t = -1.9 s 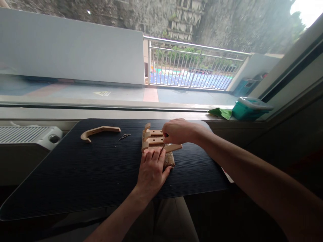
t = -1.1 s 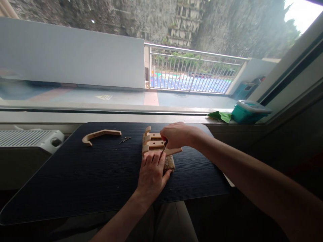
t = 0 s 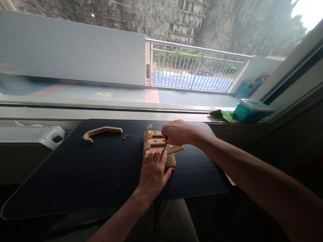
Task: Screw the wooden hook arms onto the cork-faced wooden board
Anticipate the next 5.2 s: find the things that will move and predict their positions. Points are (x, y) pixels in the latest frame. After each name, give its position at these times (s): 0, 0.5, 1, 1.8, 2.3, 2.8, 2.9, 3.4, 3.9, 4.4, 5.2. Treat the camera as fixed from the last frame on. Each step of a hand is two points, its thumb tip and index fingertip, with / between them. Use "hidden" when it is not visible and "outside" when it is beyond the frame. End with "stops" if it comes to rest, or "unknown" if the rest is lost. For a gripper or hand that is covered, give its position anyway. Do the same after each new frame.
right hand: (171, 141)/(168, 141) (174, 143)/(168, 142) (169, 143)/(169, 140) (174, 143)/(168, 142) (164, 140)/(163, 137) (167, 139)/(168, 140) (165, 140)/(167, 140) (170, 139)/(167, 140) (170, 141)/(166, 142) (166, 139)/(166, 138) (170, 141)/(167, 141)

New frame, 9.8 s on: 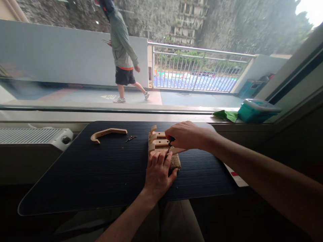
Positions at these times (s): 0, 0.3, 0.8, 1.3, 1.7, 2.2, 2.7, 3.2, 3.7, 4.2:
right hand: (173, 142)/(172, 142) (168, 139)/(171, 140) (177, 140)/(175, 141) (172, 142)/(173, 142) (171, 142)/(172, 142) (176, 141)/(173, 143) (170, 141)/(173, 139) (167, 141)/(171, 141) (173, 141)/(172, 141) (175, 142)/(173, 142)

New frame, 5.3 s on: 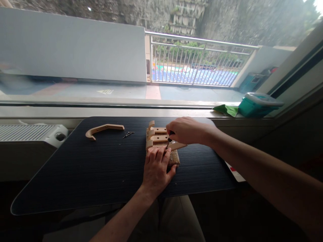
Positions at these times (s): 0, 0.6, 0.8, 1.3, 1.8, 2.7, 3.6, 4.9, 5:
right hand: (171, 136)/(172, 137) (176, 142)/(174, 142) (177, 138)/(176, 140) (177, 140)/(175, 142) (172, 144)/(172, 140) (174, 139)/(171, 139) (172, 140)/(168, 143) (175, 140)/(171, 137) (176, 140)/(171, 140)

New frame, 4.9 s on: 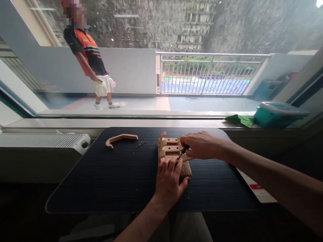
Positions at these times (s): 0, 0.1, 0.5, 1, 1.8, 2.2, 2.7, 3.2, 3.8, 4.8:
right hand: (188, 151)/(184, 148) (189, 151)/(184, 151) (183, 147)/(183, 150) (181, 150)/(183, 153) (183, 150)/(184, 150) (177, 143)/(183, 146) (183, 146)/(185, 149) (180, 142)/(187, 146) (182, 146)/(185, 147) (181, 145)/(186, 147)

